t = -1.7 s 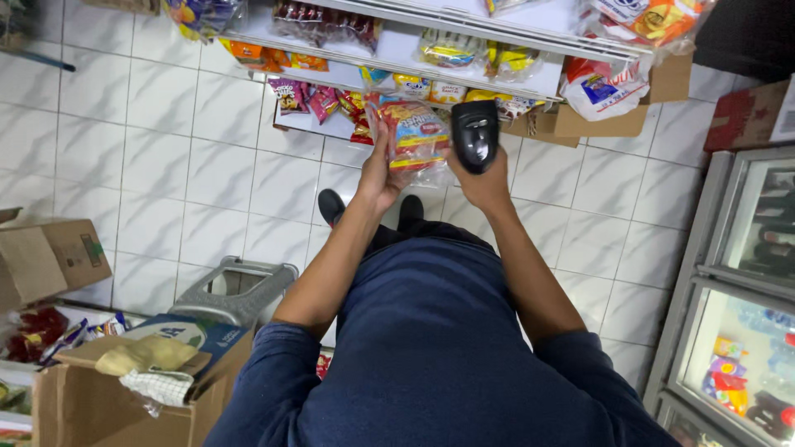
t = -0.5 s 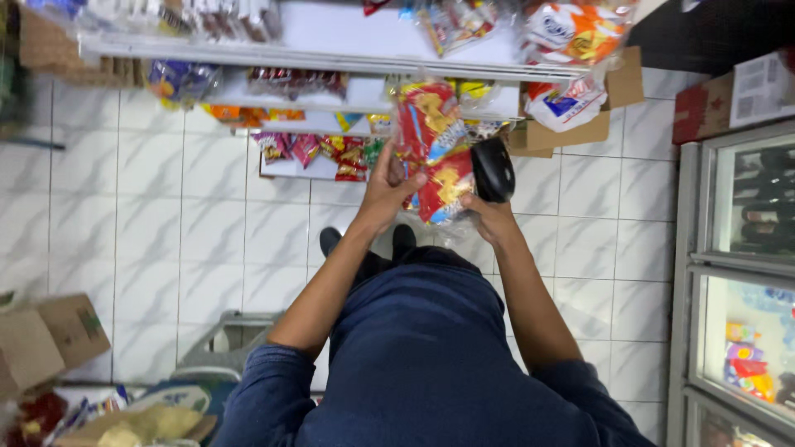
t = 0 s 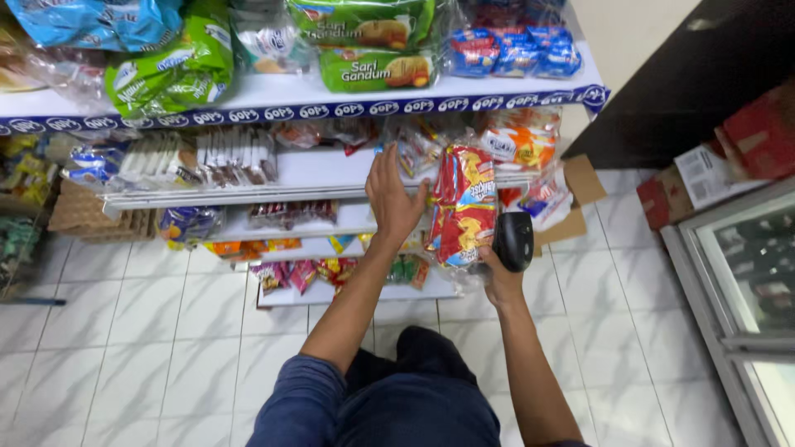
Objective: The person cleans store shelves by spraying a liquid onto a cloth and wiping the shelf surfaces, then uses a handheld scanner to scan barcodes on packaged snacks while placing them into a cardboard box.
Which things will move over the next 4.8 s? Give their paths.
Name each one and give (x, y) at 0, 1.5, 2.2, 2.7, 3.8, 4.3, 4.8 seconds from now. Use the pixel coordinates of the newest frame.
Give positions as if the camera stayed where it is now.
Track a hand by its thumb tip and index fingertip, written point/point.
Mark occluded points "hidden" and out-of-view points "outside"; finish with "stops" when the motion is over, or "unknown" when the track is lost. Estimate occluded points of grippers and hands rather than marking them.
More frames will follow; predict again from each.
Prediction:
black handheld barcode scanner: (513, 240) (457, 246) (287, 348) outside outside outside outside
large wrapped pack of red snack packets: (462, 205) (417, 177) (417, 177) (417, 177) hidden hidden hidden
small bunch of red snack packets: (419, 147) (379, 244) (205, 419) outside outside outside outside
clear plastic snack bag: (416, 139) (350, 222) (116, 431) outside outside outside outside
left hand: (426, 181)/(393, 145) (368, 254)/(361, 252) (189, 414)/(139, 419) outside outside outside outside
right hand: (482, 251)/(496, 224) (429, 255)/(436, 244) (282, 387)/(275, 353) outside outside outside outside

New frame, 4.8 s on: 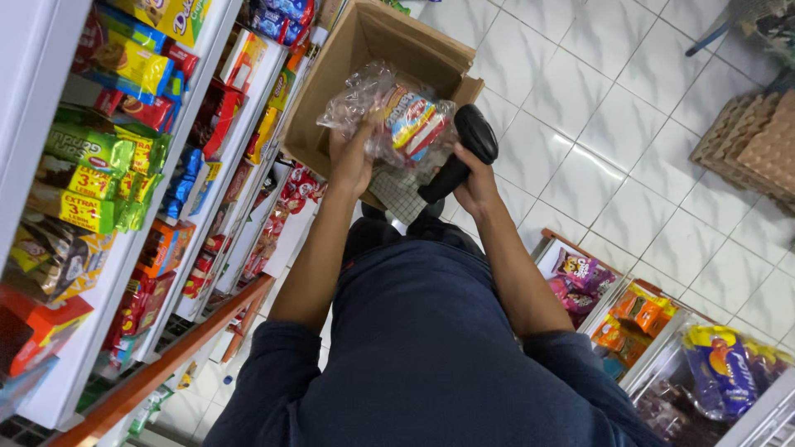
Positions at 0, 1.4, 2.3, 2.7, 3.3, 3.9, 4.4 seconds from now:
black handheld barcode scanner: (472, 140) (447, 138) (452, 141) (492, 134) (454, 137) (443, 127) (454, 134)
small bunch of red snack packets: (412, 124) (402, 127) (393, 129) (415, 111) (389, 108) (389, 141) (384, 127)
clear plastic snack bag: (379, 112) (378, 119) (355, 98) (342, 127) hidden hidden hidden
left hand: (370, 119)/(361, 104) (355, 119)/(369, 120) (331, 114)/(334, 113) (338, 127)/(340, 124) (379, 105)/(369, 79) (364, 132)/(355, 112) (368, 124)/(376, 118)
right hand: (458, 149)/(451, 135) (416, 163)/(425, 129) (428, 162)/(427, 150) (460, 153)/(462, 136) (426, 155)/(434, 121) (411, 151)/(421, 135) (423, 150)/(430, 149)

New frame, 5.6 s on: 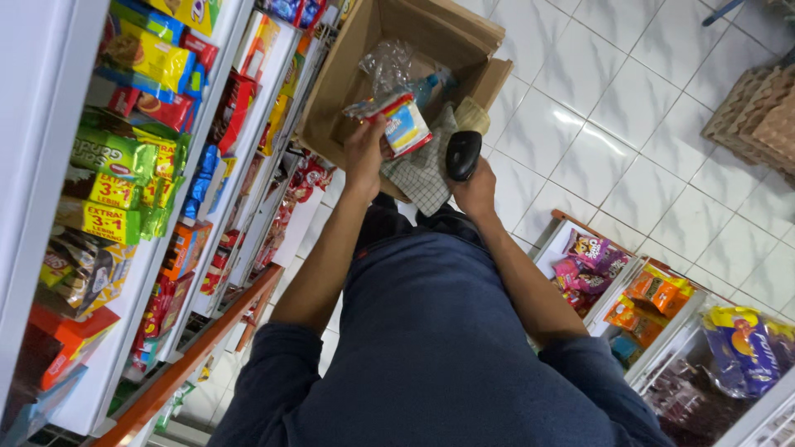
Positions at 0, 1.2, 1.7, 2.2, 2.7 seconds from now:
black handheld barcode scanner: (463, 155) (523, 167) (530, 158) (566, 150) (543, 139)
small bunch of red snack packets: (400, 124) (483, 114) (475, 116) (497, 117) (486, 114)
left hand: (379, 119)/(389, 117) (468, 129)/(479, 123) (459, 129)/(471, 123) (483, 129)/(493, 124) (483, 140)/(488, 131)
right hand: (445, 171)/(461, 158) (490, 153)/(502, 153) (495, 147)/(504, 145) (531, 139)/(542, 139) (504, 138)/(517, 138)

